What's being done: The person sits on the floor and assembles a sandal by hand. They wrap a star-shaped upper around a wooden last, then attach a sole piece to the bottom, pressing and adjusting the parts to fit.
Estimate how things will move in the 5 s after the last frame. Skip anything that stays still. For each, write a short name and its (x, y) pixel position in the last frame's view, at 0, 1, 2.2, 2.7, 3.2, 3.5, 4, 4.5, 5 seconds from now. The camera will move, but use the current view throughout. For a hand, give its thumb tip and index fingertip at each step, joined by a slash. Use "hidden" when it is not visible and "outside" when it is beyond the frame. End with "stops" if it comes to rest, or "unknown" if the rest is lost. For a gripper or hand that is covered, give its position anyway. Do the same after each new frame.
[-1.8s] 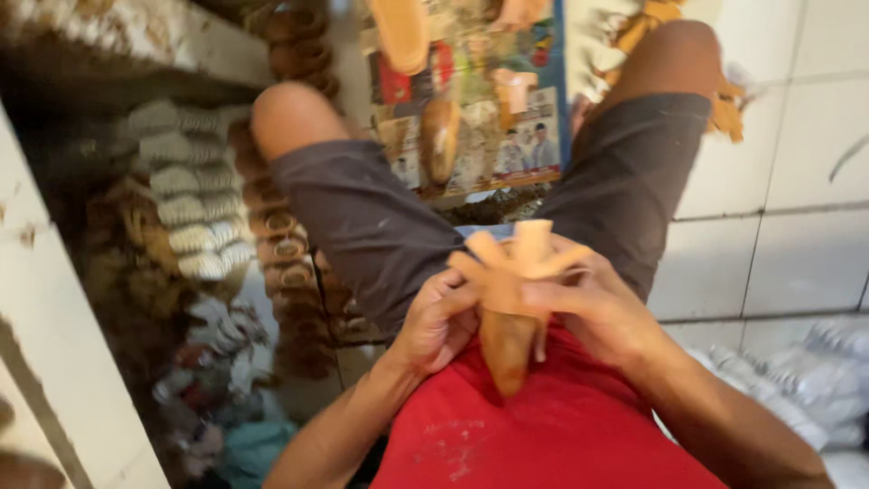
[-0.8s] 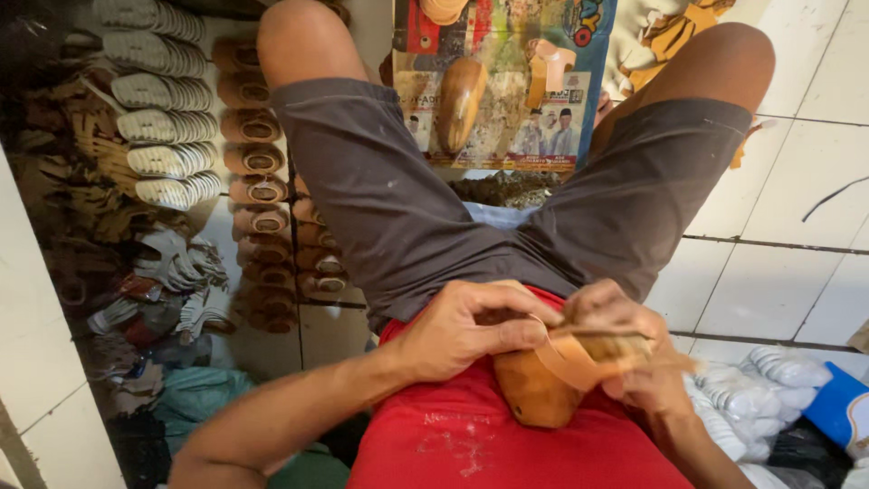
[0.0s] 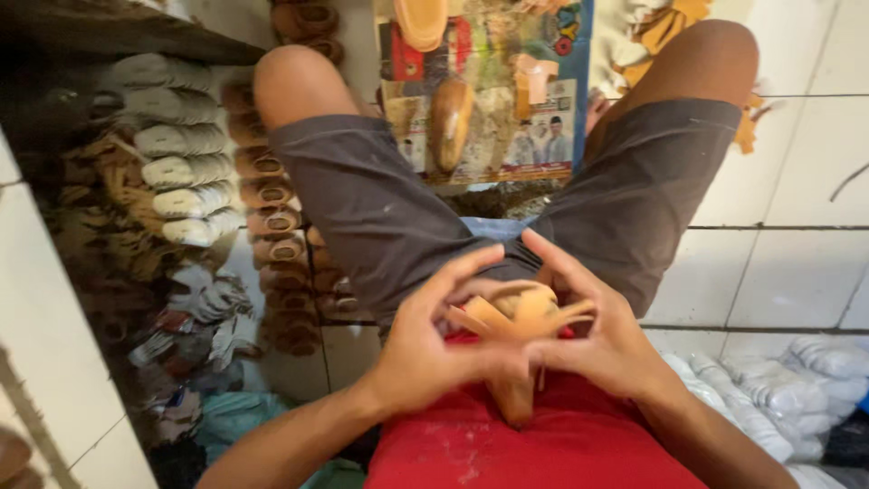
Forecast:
wooden last with tan sandal upper and insole: (516, 340) (514, 363) (521, 383) (517, 378) (489, 357) (491, 362) (505, 376) (506, 360) (514, 375)
left hand: (511, 357)/(504, 268) (518, 357)/(504, 303) (522, 397)/(514, 346) (522, 386)/(512, 326) (462, 348)/(459, 300) (464, 355)/(465, 308) (487, 382)/(484, 352) (492, 348)/(495, 317) (508, 379)/(511, 324)
right hand: (530, 362)/(537, 247) (519, 293)/(537, 302) (563, 357)/(544, 337) (568, 363)/(538, 332) (526, 312)/(515, 302) (521, 309)/(520, 315) (535, 333)/(451, 264) (539, 300)/(535, 301) (533, 330)/(498, 307)

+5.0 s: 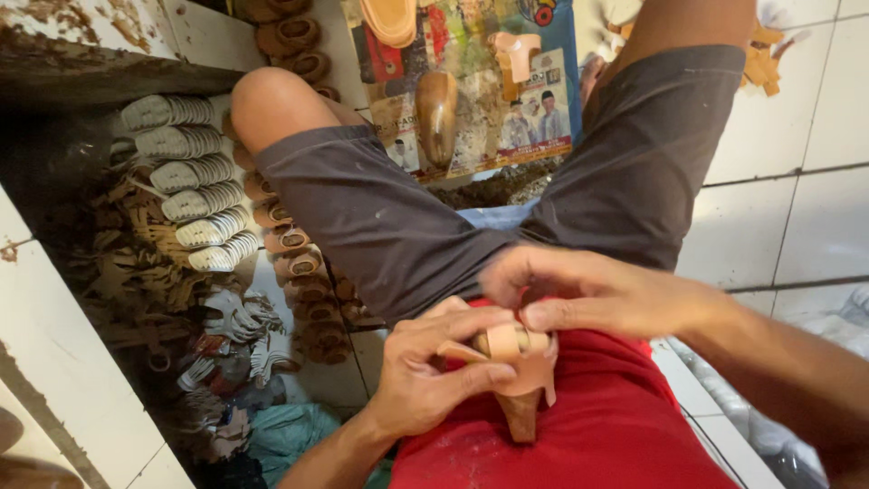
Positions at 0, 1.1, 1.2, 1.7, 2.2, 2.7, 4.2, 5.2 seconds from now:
wooden last with tan sandal upper and insole: (517, 372) (539, 365) (539, 374) (526, 360) (530, 381) (520, 357) (584, 96) (546, 122)
left hand: (512, 376)/(508, 319) (517, 316)/(539, 282) (520, 328)/(568, 265) (492, 351)/(495, 327) (515, 344)/(532, 302) (503, 345)/(496, 311) (514, 223)/(478, 155) (554, 238)/(477, 125)
right hand: (531, 324)/(496, 302) (581, 351)/(560, 222) (585, 361)/(560, 228) (567, 347)/(555, 217) (567, 398)/(563, 242) (540, 345)/(538, 223) (611, 160)/(586, 93) (560, 178)/(563, 130)

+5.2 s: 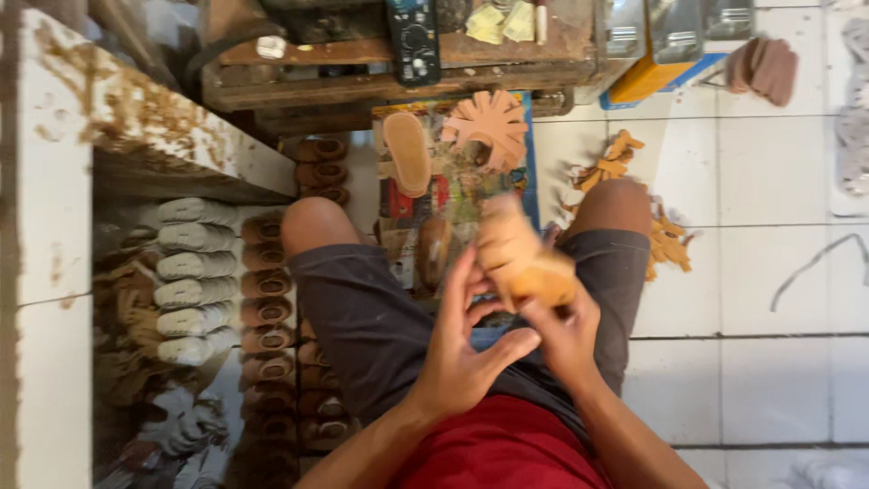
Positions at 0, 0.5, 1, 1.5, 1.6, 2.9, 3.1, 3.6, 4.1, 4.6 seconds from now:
wooden last with tan sandal upper and insole: (521, 258) (593, 232) (595, 215) (564, 240) (556, 252) (467, 268) (462, 248) stops
left hand: (527, 334)/(478, 251) (494, 311)/(497, 288) (534, 295)/(531, 256) (521, 294)/(509, 241) (510, 282)/(502, 224) (469, 269)/(440, 247) (462, 254)/(433, 234) (475, 267)/(435, 236) stops
right hand: (531, 297)/(533, 265) (612, 257)/(560, 247) (620, 245)/(552, 219) (585, 274)/(526, 247) (584, 282)/(522, 256) (605, 272)/(618, 256) (642, 258)/(645, 250) (619, 203)/(631, 200) (640, 143)/(646, 137) (642, 222)/(667, 200)

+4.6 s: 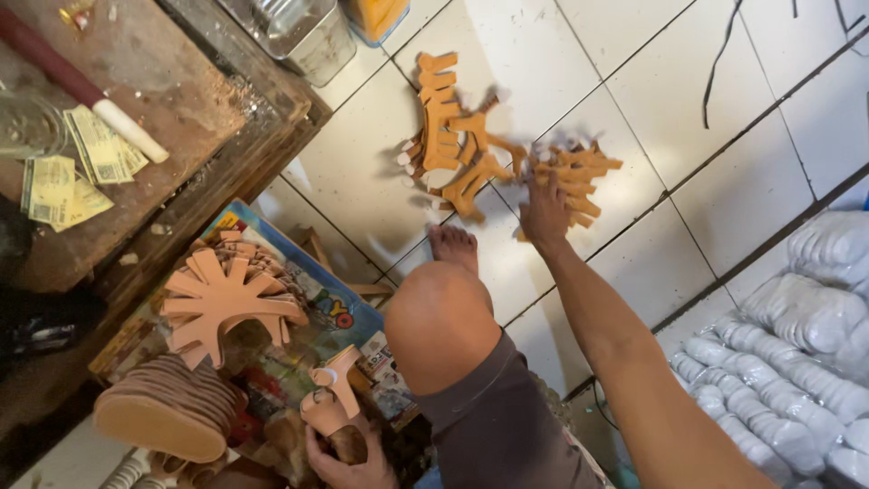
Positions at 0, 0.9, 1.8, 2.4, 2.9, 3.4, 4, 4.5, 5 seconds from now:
wooden last with tan sandal upper and insole: (333, 424) (332, 424) (333, 426) (340, 429) (340, 429) (340, 429) (340, 429) (335, 422) (326, 444)
tan heel strap piece: hidden (523, 141) (560, 237) (585, 433) outside outside outside outside outside
pile of tan strap cutouts: (570, 183) (573, 183) (615, 206) stops
left hand: (369, 411)/(300, 419) (366, 408)/(294, 417) (368, 412)/(293, 422) outside outside outside outside outside outside
right hand: (511, 191)/(520, 144) (479, 136)/(495, 75) (524, 201)/(539, 199) (668, 427)/(647, 405) outside outside outside outside outside

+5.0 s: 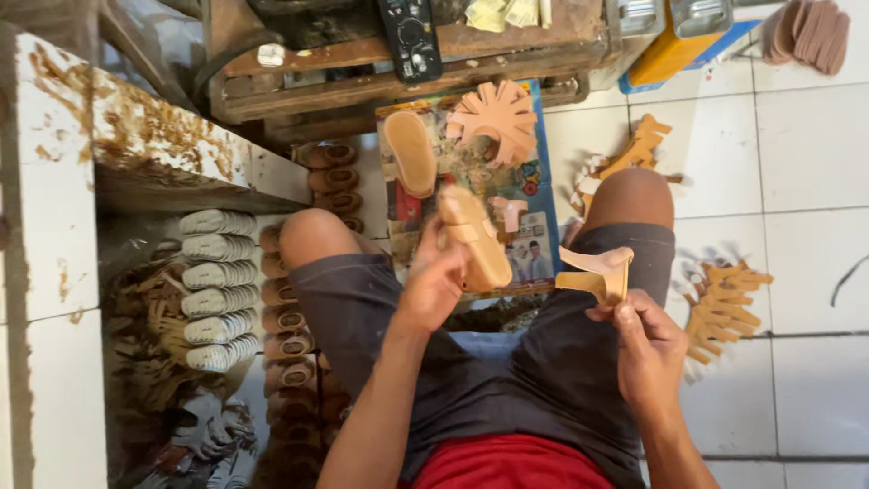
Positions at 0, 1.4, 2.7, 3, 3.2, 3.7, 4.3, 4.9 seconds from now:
wooden last with tan sandal upper and insole: (472, 239) (471, 226) (481, 285) (488, 283) (481, 303) (477, 304) (488, 281) (469, 291)
tan heel strap piece: (604, 274) (551, 282) (522, 300) (514, 296) (523, 321) (514, 318) (514, 299) (505, 308)
left hand: (460, 243)/(457, 206) (442, 238)/(455, 212) (499, 304)/(479, 261) (494, 296)/(495, 267) (497, 339)/(480, 281) (488, 334)/(473, 286) (475, 310)/(461, 271) (489, 339)/(456, 273)
right hand: (616, 307)/(605, 302) (571, 313)/(580, 300) (520, 329)/(536, 285) (524, 322)/(536, 282) (517, 349)/(532, 311) (513, 352)/(527, 313) (524, 314)/(532, 277) (505, 335)/(520, 300)

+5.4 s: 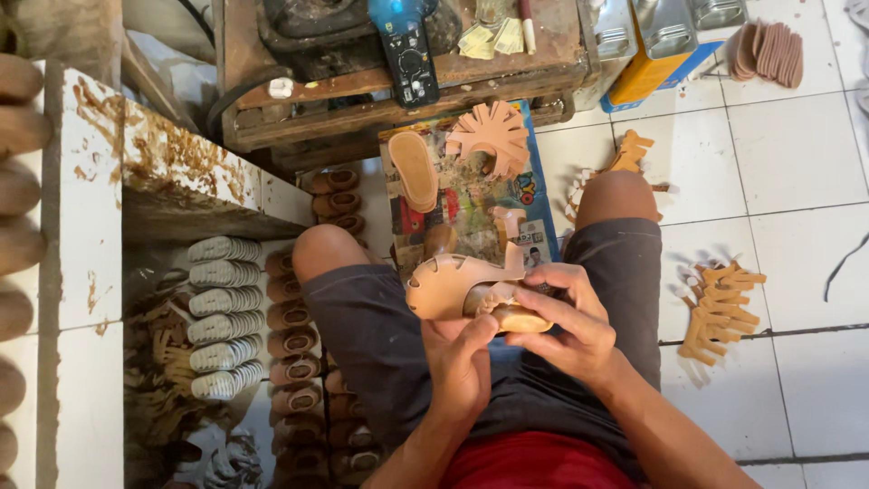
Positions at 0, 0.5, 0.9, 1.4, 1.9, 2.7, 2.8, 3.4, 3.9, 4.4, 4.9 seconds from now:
wooden last with tan sandal upper and insole: (471, 292) (471, 291) (467, 287) (467, 281) (488, 235) (449, 222) (419, 251) (366, 309) (372, 309) (376, 303) (402, 324)
tan heel strap piece: (508, 295) (500, 294) (504, 292) (503, 289) (513, 265) (437, 272) (398, 291) (360, 322) (366, 320) (363, 312) (386, 335)
left hand: (488, 320)/(469, 274) (484, 302)/(479, 273) (481, 306)/(471, 269) (490, 314)/(464, 263) (508, 276)/(481, 258) (438, 281)/(412, 273) (400, 295)/(380, 287) (366, 313)/(352, 308) (366, 309)/(357, 305) (375, 326)/(362, 314) (392, 357)/(377, 339)
right hand: (506, 338)/(521, 290) (508, 323)/(516, 278) (511, 324)/(516, 284) (511, 323)/(518, 283) (538, 260)/(526, 242) (485, 280)/(490, 254) (447, 305)/(447, 268) (364, 298)/(363, 291) (370, 302)/(359, 292) (377, 316)/(362, 283) (400, 350)/(397, 309)

